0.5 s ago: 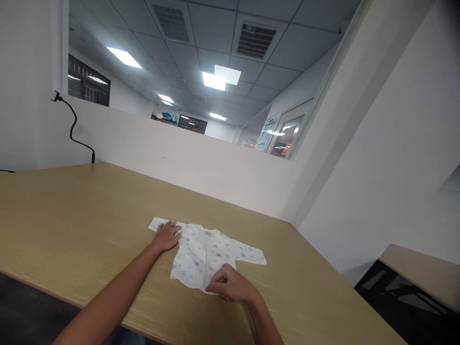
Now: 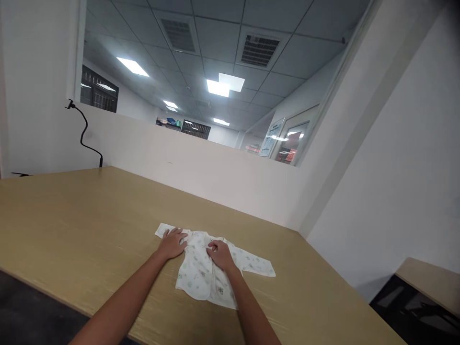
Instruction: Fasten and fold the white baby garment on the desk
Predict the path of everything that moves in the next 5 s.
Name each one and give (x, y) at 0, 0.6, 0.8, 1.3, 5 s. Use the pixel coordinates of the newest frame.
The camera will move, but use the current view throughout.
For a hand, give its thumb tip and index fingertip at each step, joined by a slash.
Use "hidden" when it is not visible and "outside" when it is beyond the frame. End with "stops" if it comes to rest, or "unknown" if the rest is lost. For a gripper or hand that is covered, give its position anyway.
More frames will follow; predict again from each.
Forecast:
left hand: (185, 242)/(187, 235) (185, 241)/(187, 235) (185, 240)/(186, 234) (185, 240)/(186, 234) outside
right hand: (210, 249)/(209, 247) (224, 246)/(223, 248) (230, 256)/(228, 259) (217, 296)/(219, 293) (219, 280)/(221, 285)

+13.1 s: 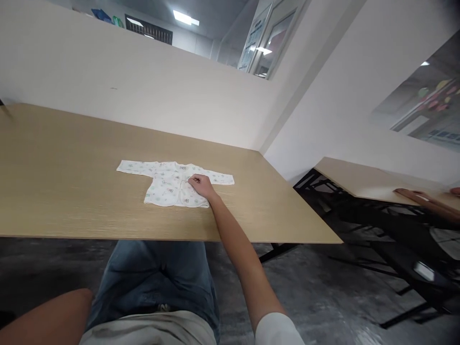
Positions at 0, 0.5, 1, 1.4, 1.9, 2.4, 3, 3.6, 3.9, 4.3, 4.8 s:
white patterned baby garment: (180, 185) (180, 185) (180, 185) (180, 184) (179, 194) (181, 196) (180, 195) (181, 194) (176, 193) stops

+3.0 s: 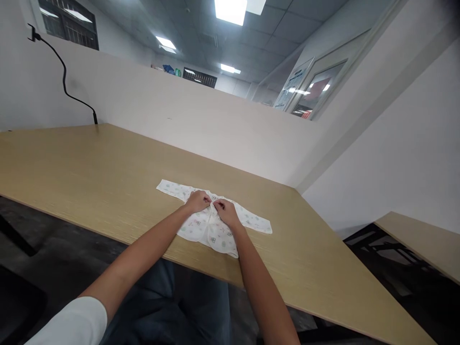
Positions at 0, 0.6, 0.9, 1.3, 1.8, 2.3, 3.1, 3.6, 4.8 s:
left hand: (209, 203)/(210, 204) (209, 204)/(211, 205) (212, 203)/(210, 205) (209, 203)/(208, 205) (210, 203)/(208, 203) (209, 203)/(208, 206) (209, 213)/(209, 214) stops
right hand: (216, 204)/(213, 206) (215, 206)/(213, 205) (213, 205)/(213, 205) (213, 205)/(213, 206) (217, 202)/(217, 204) (220, 208)/(218, 208) (215, 214)/(212, 215) stops

